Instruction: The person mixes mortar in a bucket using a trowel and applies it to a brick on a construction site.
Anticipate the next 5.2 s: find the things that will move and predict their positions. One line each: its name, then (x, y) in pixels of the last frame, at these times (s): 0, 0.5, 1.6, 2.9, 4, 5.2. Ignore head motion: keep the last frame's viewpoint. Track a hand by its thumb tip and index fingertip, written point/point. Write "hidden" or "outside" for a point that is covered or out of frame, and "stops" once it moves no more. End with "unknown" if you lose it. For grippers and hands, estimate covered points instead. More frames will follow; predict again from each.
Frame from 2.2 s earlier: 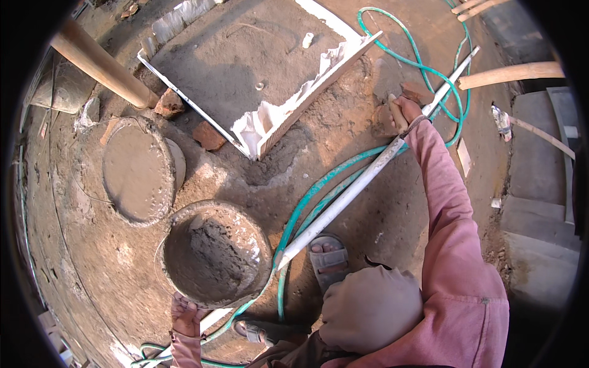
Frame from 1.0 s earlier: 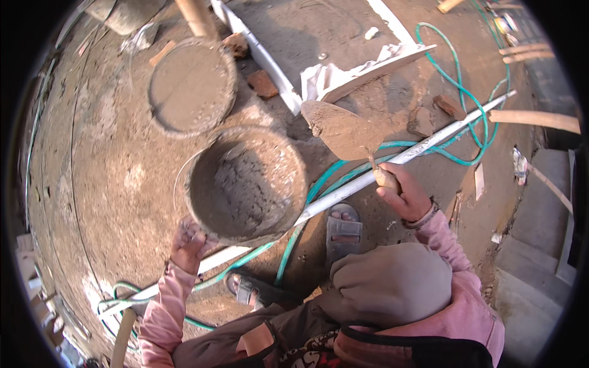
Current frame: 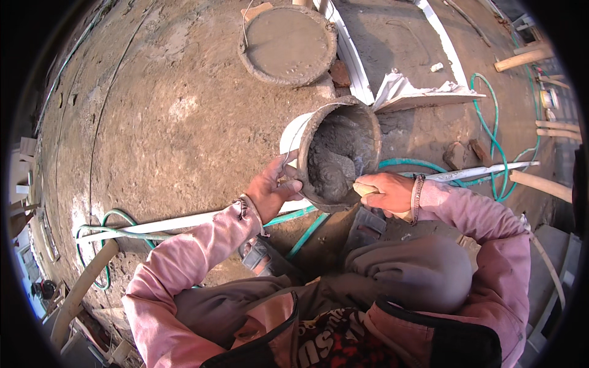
steel trowel with wooden handle: (342, 173) (366, 158) (420, 142) (396, 150) (385, 150) (424, 139)
white bucket of thick mortar: (333, 153) (302, 148) (300, 149) stops
left hand: (298, 187)/(295, 153) (246, 175)/(245, 152) (246, 176)/(247, 158) stops
right hand: (368, 202)/(359, 188) (420, 190)/(402, 171) (430, 172)/(430, 160) (406, 172)/(400, 170) (395, 170)/(386, 174) (445, 160)/(443, 151)

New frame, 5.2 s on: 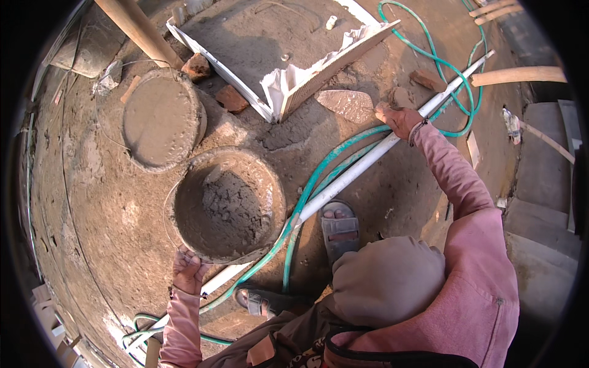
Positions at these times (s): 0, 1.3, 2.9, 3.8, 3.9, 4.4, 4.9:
steel trowel with wooden handle: (354, 107) (292, 199) (387, 88) (394, 62) (390, 68) (383, 60) (368, 87)
white bucket of thick mortar: (229, 205) (253, 212) (232, 204) stops
left hand: (198, 258)/(192, 242) (242, 256)/(229, 230) (199, 257)/(192, 240) stops
right hand: (389, 115)/(382, 107) (335, 204)/(321, 192) (381, 95)/(386, 92) (395, 71)/(394, 73) (394, 84)/(393, 84) (381, 82)/(387, 81) (379, 99)/(373, 105)

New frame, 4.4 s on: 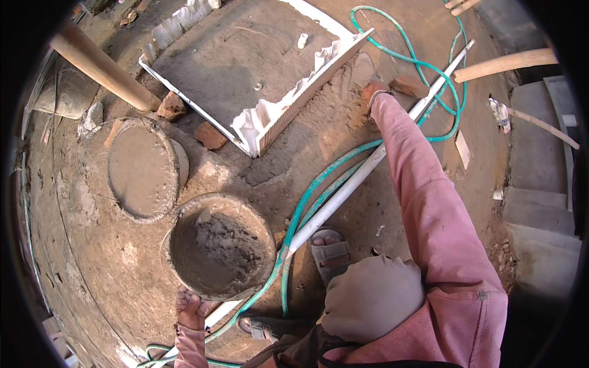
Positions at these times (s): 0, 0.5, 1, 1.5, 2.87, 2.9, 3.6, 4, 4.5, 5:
steel trowel with wooden handle: (364, 73) (348, 108) (353, 110) (369, 99) (346, 101) (352, 96) (375, 78) (382, 74) (383, 75) (370, 69)
right hand: (363, 96)/(369, 94) (360, 119)/(355, 126) (385, 128)/(379, 114) (393, 110)/(388, 105) (386, 104)/(372, 97) (391, 99)/(378, 92) (403, 84)/(402, 79) (404, 80)/(403, 75) (391, 83)/(390, 86) (379, 78)/(379, 87)

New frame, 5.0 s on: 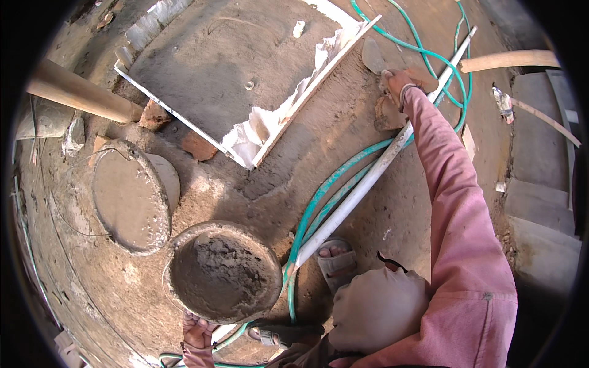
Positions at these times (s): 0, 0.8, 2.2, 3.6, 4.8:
steel trowel with wooden handle: (375, 60) (386, 74) (345, 106) (360, 107) (417, 74)
right hand: (385, 71)/(385, 80) (403, 80)/(401, 89) (354, 113)/(350, 121) (367, 127)/(369, 126) (401, 111)/(410, 110)

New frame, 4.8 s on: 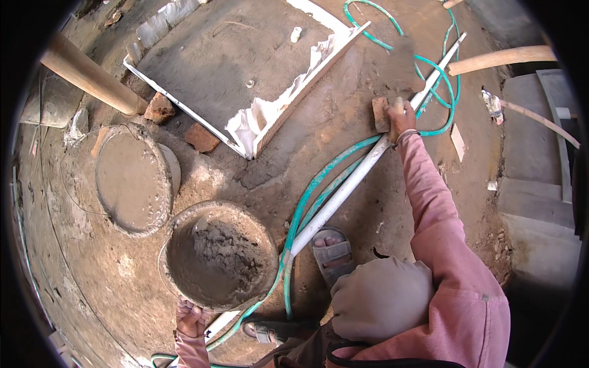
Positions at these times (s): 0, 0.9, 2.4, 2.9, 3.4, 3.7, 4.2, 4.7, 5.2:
steel trowel with wooden handle: (400, 74) (399, 93) (330, 89) (280, 202) (297, 192) (251, 227) (233, 278) (236, 273) (221, 223)
white bucket of thick mortar: (222, 256) (218, 256) (218, 256) (224, 247) (224, 247) (217, 265) (210, 274) (211, 266) (219, 267)
left hand: (199, 310)/(190, 290) (198, 308)/(187, 289) (198, 309)/(189, 292) (201, 302)/(194, 286) (198, 304)/(192, 286) (170, 296)/(174, 279) (161, 290)/(165, 275) (152, 281)/(160, 263) (165, 284)/(170, 268)
right hand: (387, 108)/(395, 107) (419, 100)/(416, 95) (333, 101)/(333, 105) (293, 226)/(296, 222) (337, 232)/(335, 214) (319, 241)/(301, 225) (276, 270)/(267, 265) (285, 263)/(272, 255) (276, 249)/(262, 238)

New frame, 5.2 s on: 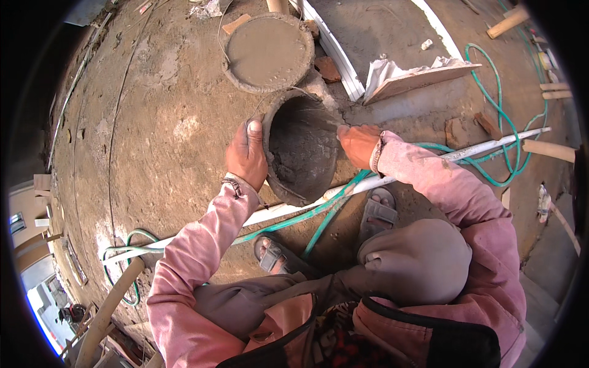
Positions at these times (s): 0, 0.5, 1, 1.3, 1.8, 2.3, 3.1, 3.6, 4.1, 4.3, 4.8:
steel trowel with wooden handle: (321, 123) (317, 144) (294, 189) (288, 183) (348, 144) (379, 154) (389, 150) (371, 153) stops
white bucket of thick mortar: (303, 149) (297, 152) (287, 162) (284, 157) (226, 147) stops
left hand: (256, 122)/(262, 122) (254, 129)/(260, 127) (236, 141)/(244, 139) (221, 141)/(234, 138) (176, 148)/(159, 140) (331, 93)/(315, 64) (325, 88)/(319, 59) (326, 82)/(318, 61) (327, 79)/(318, 56) (329, 85)/(318, 56) (332, 83)/(316, 55)
right hand: (351, 169)/(344, 155) (348, 173)/(345, 162) (318, 213)/(321, 205) (320, 213)/(318, 207) (378, 190)/(378, 187) (393, 191)/(389, 185) (405, 188)/(396, 178) (387, 188)/(385, 187) stops

